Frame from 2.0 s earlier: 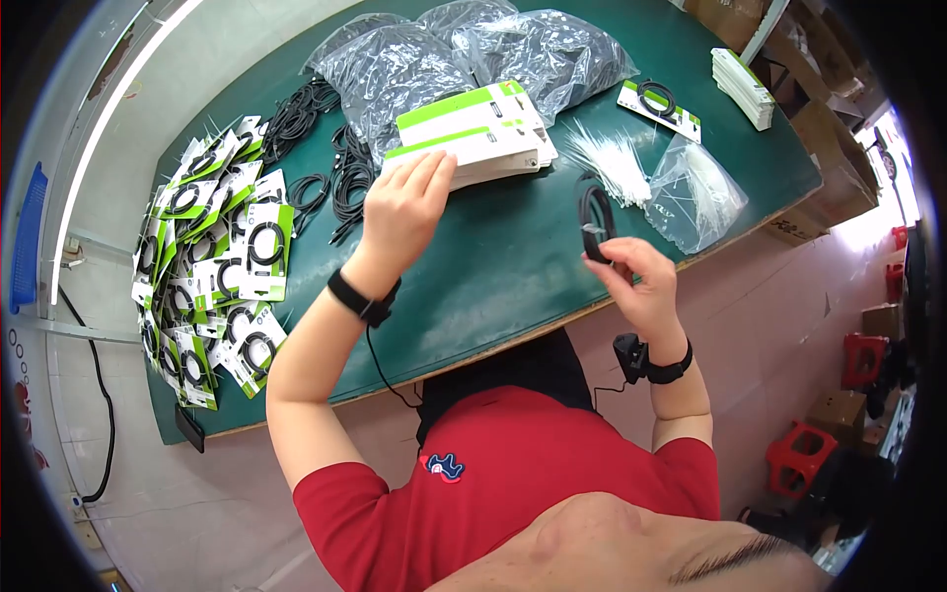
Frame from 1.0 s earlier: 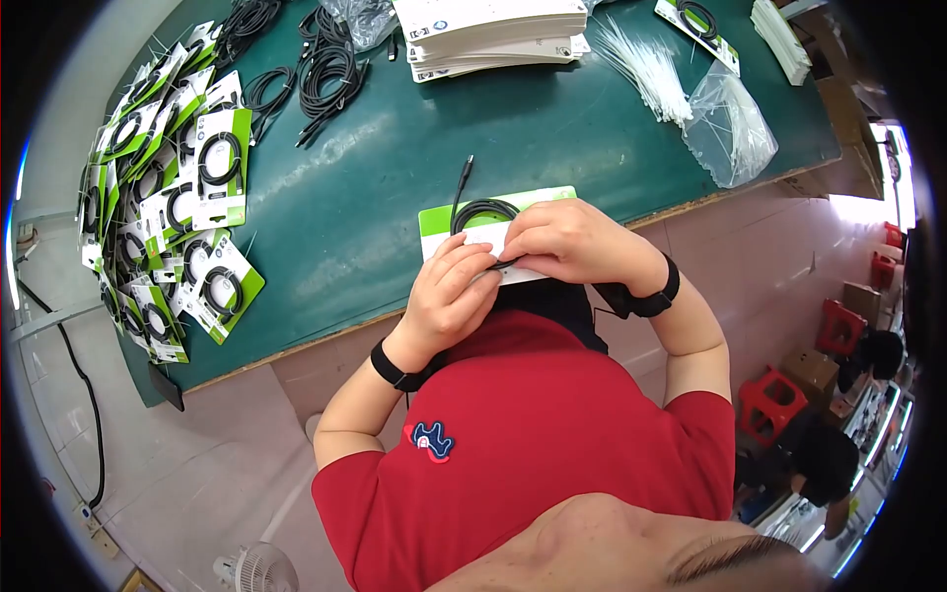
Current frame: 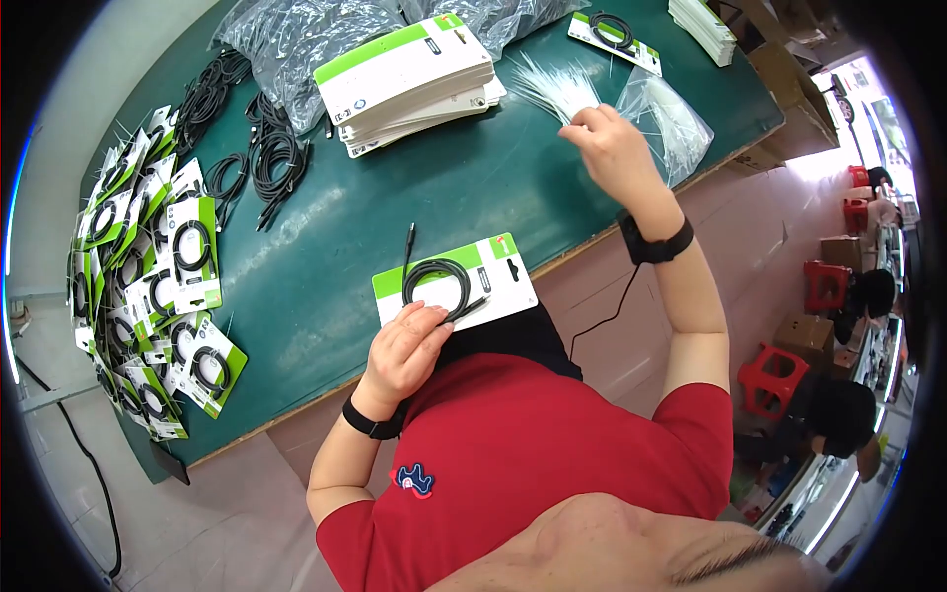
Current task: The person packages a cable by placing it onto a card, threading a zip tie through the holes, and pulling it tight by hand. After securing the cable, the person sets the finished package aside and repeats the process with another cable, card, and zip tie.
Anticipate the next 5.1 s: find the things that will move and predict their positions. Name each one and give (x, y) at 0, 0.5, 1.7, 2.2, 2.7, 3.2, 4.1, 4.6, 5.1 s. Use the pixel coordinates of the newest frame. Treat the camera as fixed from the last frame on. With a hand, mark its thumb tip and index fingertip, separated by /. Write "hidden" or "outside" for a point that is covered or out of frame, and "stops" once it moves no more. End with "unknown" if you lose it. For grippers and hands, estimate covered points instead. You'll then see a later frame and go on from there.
green and white packaging card: (454, 287) (454, 285) (433, 315) (430, 320) (436, 331) (454, 366) (461, 375) (461, 373) (468, 355)
coiled black cable: (436, 289) (435, 287) hidden hidden hidden hidden hidden hidden (433, 346)
white zip tie: hidden (556, 116) (406, 256) (403, 264) (407, 295) (433, 332) (442, 344) (445, 343) (438, 328)
left hand: (434, 331)/(446, 325) (434, 333)/(447, 325) (406, 298)/(400, 290) (406, 302)/(402, 292) (414, 310)/(410, 300) (440, 340)/(436, 334) (457, 350)/(447, 344) (455, 348)/(445, 343) (429, 372)/(422, 360)
right hand: (577, 143)/(567, 135) (569, 132)/(566, 130) (420, 224)/(414, 215) (413, 236)/(406, 230) (417, 287)/(412, 280) (446, 330)/(441, 322) (470, 343)/(458, 342) (475, 338)/(455, 344) (511, 295)/(495, 292)

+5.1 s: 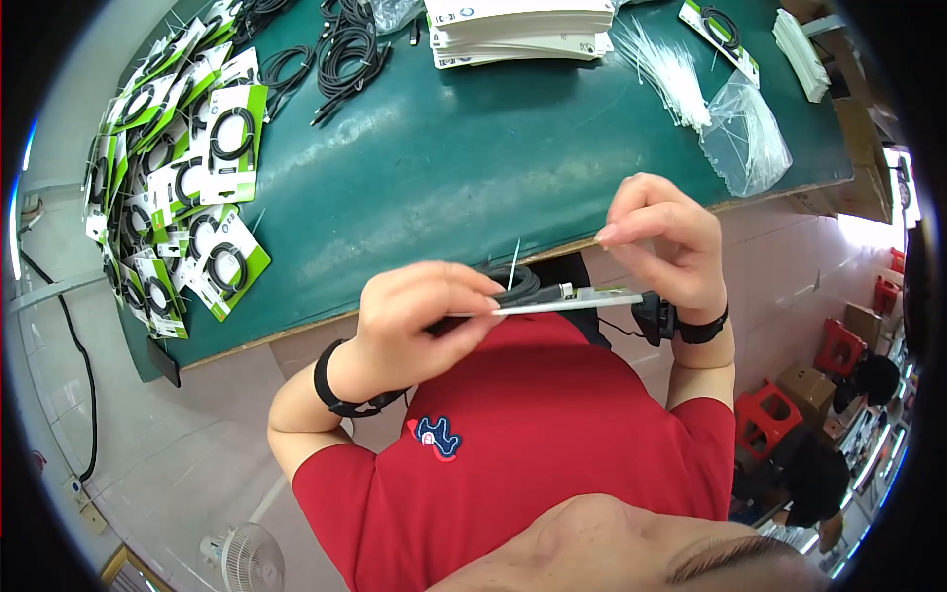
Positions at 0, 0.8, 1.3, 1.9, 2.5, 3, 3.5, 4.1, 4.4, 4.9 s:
green and white packaging card: (540, 303) (521, 290) (520, 290) (521, 291) (521, 292) (529, 286) (524, 255) (523, 200) (522, 188) (527, 198)
coiled black cable: (503, 284) (490, 271) (486, 267) (487, 260) (486, 256) (496, 244) (500, 235) (490, 198) (484, 179) (494, 193)
white zip tie: (513, 265) (522, 260) (513, 262) (513, 291) (510, 289) (510, 278) (506, 244) (500, 223) (504, 232) (508, 235)
left hand: (490, 312)/(489, 298) (489, 313)/(498, 309) (489, 312)/(495, 306) (487, 310)/(491, 302) (487, 304)/(490, 298) (489, 281)/(493, 274) (491, 256)/(491, 248) (489, 217)/(480, 207) (481, 212)/(473, 205) (485, 228)/(481, 217)
right hand: (608, 250)/(598, 242) (528, 269)/(527, 257) (523, 278)/(522, 267) (537, 283)/(534, 274) (535, 281)/(534, 274) (538, 267)/(527, 258) (560, 233)/(548, 223) (531, 263)/(516, 254) (522, 254)/(512, 240) (511, 244)/(502, 241)

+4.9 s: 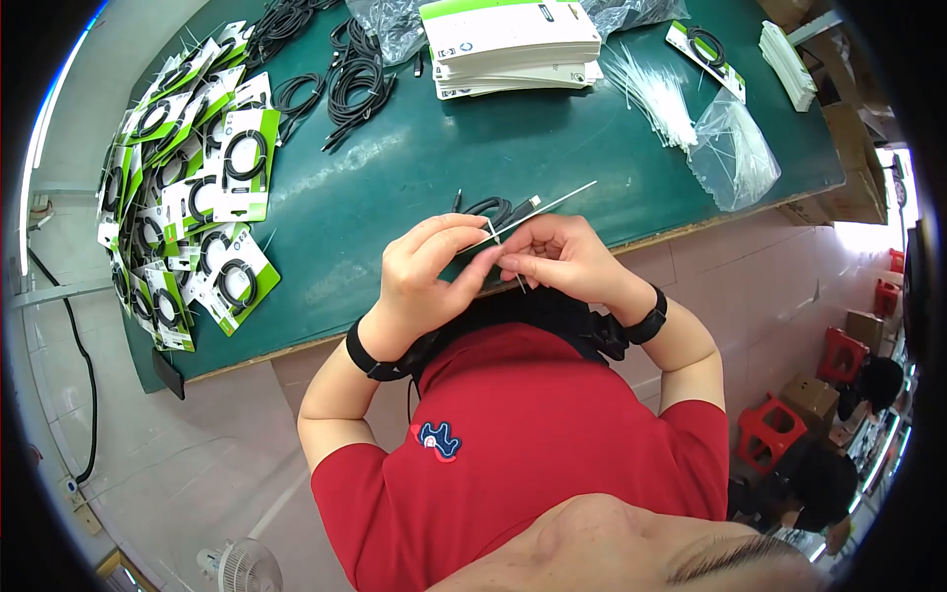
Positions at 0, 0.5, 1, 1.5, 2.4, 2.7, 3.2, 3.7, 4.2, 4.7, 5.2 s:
green and white packaging card: (521, 219) (535, 244) (521, 240) (513, 246) (510, 253) (509, 253) (514, 257) (517, 260) (513, 262) (512, 281) (512, 291)
coiled black cable: (491, 215) (501, 229) (500, 252) (502, 246) (514, 255) (513, 255) (510, 255) (515, 256) (513, 258) (513, 276) (515, 287)
white zip tie: (505, 253) (514, 267) (524, 274) (521, 276) (518, 279) (517, 278) (518, 282) (522, 283) (522, 284) (526, 302) (527, 313)
left hand: (484, 247)/(480, 237) (497, 263)/(492, 257) (509, 297)/(515, 287) (506, 288)/(515, 280) (482, 244)/(497, 225) (484, 245)/(502, 227) (485, 239)/(487, 215) (490, 240)/(497, 222) (492, 242)/(499, 222) (488, 261)/(482, 243) (489, 274)/(480, 256)
right hand: (507, 262)/(500, 259) (528, 298)/(517, 284) (608, 255)/(604, 239) (548, 278)/(537, 271) (527, 243)/(518, 222) (523, 236)/(518, 218) (522, 241)/(524, 226) (530, 244)/(543, 236) (523, 237)/(528, 222) (523, 257)/(522, 243) (524, 268)/(523, 255)

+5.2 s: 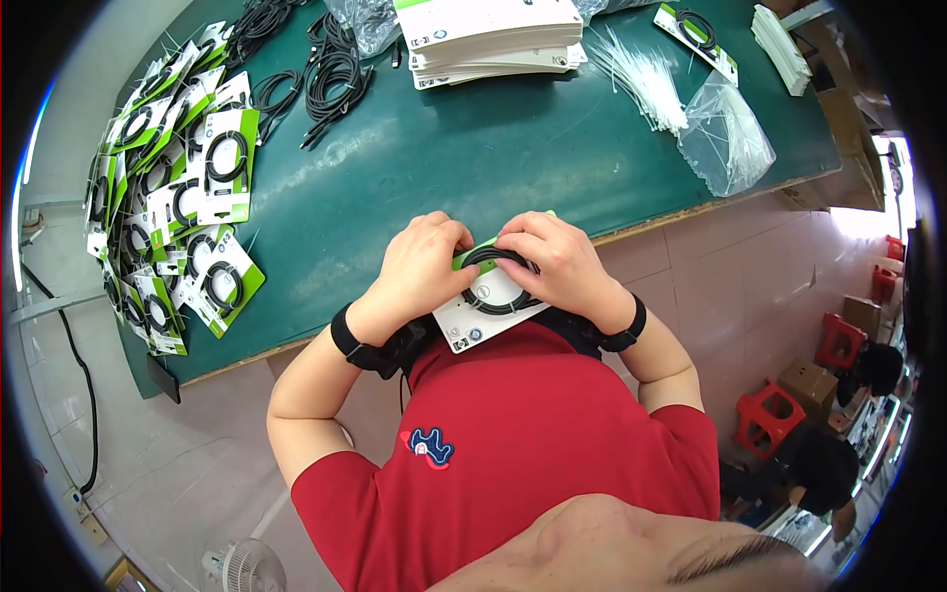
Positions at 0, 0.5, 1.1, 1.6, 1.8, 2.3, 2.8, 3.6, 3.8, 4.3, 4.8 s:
green and white packaging card: (496, 284) (495, 250) (487, 241) (497, 234) (499, 232) (497, 233) (500, 242) (506, 247) (507, 249) (510, 257) (511, 256)
coiled black cable: (499, 280) (492, 247) (484, 241) (483, 247) (487, 244) (488, 245) (489, 252) (492, 255) (493, 259) (498, 269) (501, 267)
white zip tie: (512, 306) (499, 285) (499, 289) (497, 282) (497, 281) (494, 277) (493, 280) (495, 283) stops
white zip tie: hidden hidden hidden hidden hidden (605, 71) (490, 185) (490, 202) (489, 199) (490, 211) (486, 237)
left hand: (471, 267)/(462, 248) (472, 240)/(474, 216) (453, 246)/(465, 230) (453, 251)/(468, 233) (453, 252)/(468, 235) (452, 253)/(466, 238) (457, 264)/(468, 253) (458, 266)/(469, 256) (458, 269)/(470, 260) (459, 277)/(473, 269) (458, 278)/(472, 267)
right hand: (507, 260)/(505, 247) (509, 235)/(515, 220) (500, 245)/(498, 230) (625, 119)/(614, 108) (626, 82)/(616, 78) (647, 64)/(639, 52) (495, 134)/(492, 139) (488, 157)/(485, 163) (487, 160)/(486, 166) (486, 172)/(487, 179) (481, 199)/(482, 207)

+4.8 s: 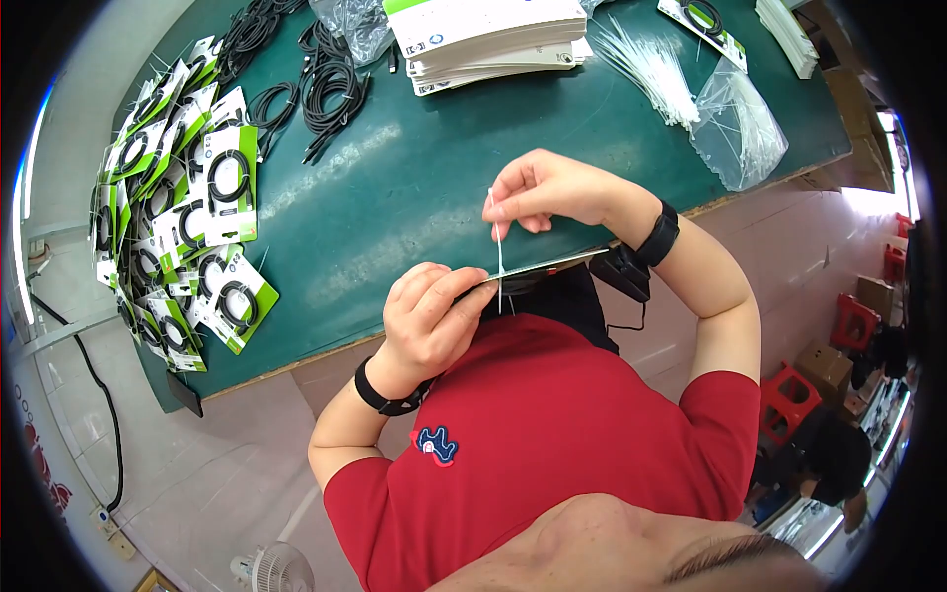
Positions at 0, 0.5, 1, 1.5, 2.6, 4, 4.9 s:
green and white packaging card: (525, 271) (530, 268) (505, 271) (495, 259) (504, 293) stops
coiled black cable: (515, 283) (513, 279) (500, 273) (488, 264) (501, 288) stops
white zip tie: (499, 252) (529, 290) (495, 246) (510, 262) (495, 260) (492, 270) (487, 272)
left hand: (472, 295)/(486, 285) (473, 285)/(491, 272) (477, 260)/(483, 245) (464, 249)/(464, 235) (482, 272)/(477, 256) (480, 288)/(474, 253) (480, 288)/(475, 253)
right hand: (491, 213)/(493, 219) (493, 249)/(495, 253) (523, 248)/(507, 240) (509, 260)/(498, 253) (502, 260)/(503, 250) (500, 270)/(503, 266) (502, 278)/(501, 277)

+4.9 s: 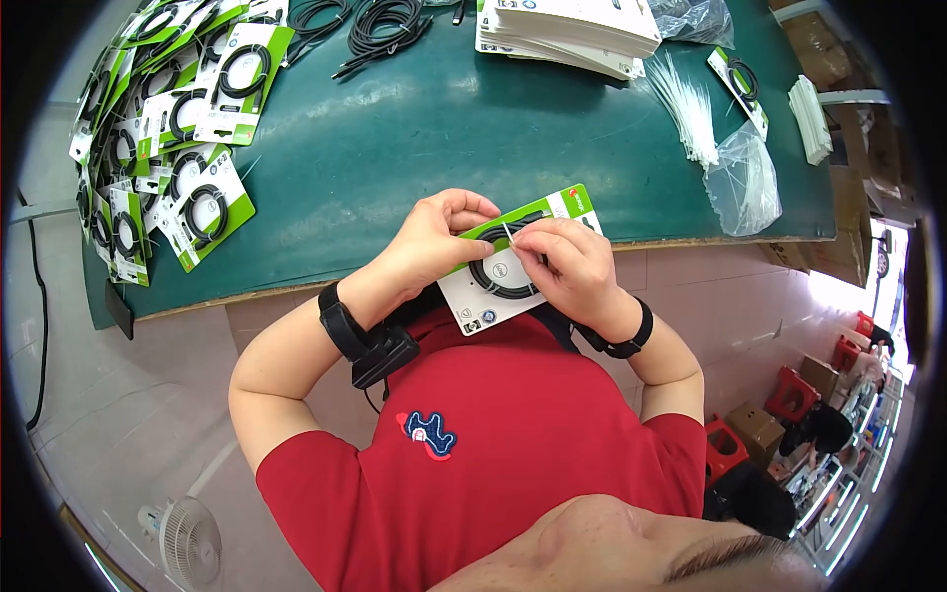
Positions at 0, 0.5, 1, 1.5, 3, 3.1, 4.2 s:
green and white packaging card: (515, 262) (534, 240) (575, 234) (573, 226) (507, 212) (508, 211) (501, 200)
coiled black cable: (506, 262) (515, 247) (543, 245) (546, 245) (507, 222) (507, 222) (509, 210)
white zip tie: (531, 290) (537, 280) (565, 283) (566, 278) hidden hidden hidden
white zip tie: (509, 234) (501, 213) (518, 204) (516, 213) hidden hidden hidden
left hand: (492, 250)/(493, 216) (488, 241)/(489, 197) (512, 233)/(515, 184) (514, 228)/(517, 179) (489, 205)/(495, 183) (488, 207)/(494, 186) (493, 252)/(488, 229)
right hand: (520, 245)/(525, 242) (632, 186)/(627, 177) (567, 232)/(554, 188) (548, 224)/(535, 181) (516, 196)/(511, 182) (518, 195)/(512, 182) (548, 244)/(539, 233)

